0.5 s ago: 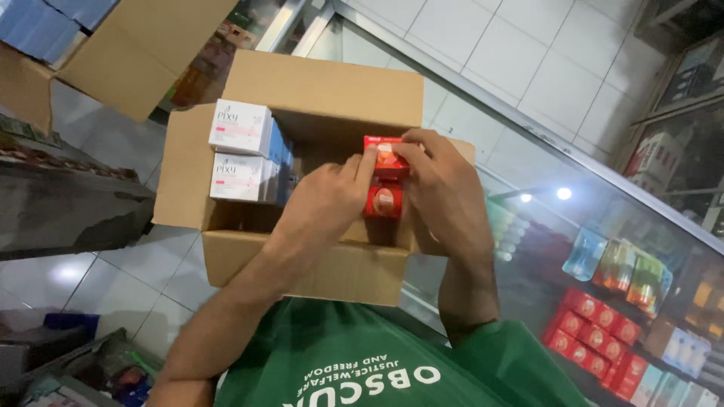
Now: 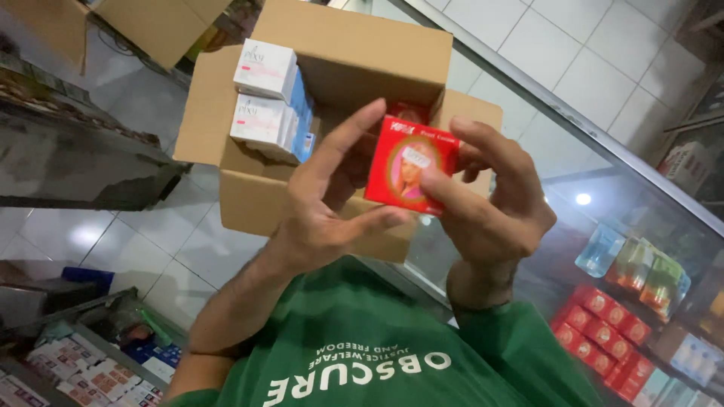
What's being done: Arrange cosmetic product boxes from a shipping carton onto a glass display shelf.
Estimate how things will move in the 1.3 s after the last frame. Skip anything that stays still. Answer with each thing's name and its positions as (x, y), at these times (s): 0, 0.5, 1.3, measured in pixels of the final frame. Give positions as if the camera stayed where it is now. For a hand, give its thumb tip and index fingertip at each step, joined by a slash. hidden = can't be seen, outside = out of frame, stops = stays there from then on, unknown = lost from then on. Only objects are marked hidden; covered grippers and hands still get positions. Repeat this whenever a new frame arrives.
red pearl cream box: (413, 165) (369, 272) (405, 404)
left hand: (405, 227)/(381, 109) (357, 331)/(346, 217) outside/(415, 373)
right hand: (423, 185)/(425, 181) (394, 330)/(415, 267) outside/(421, 405)

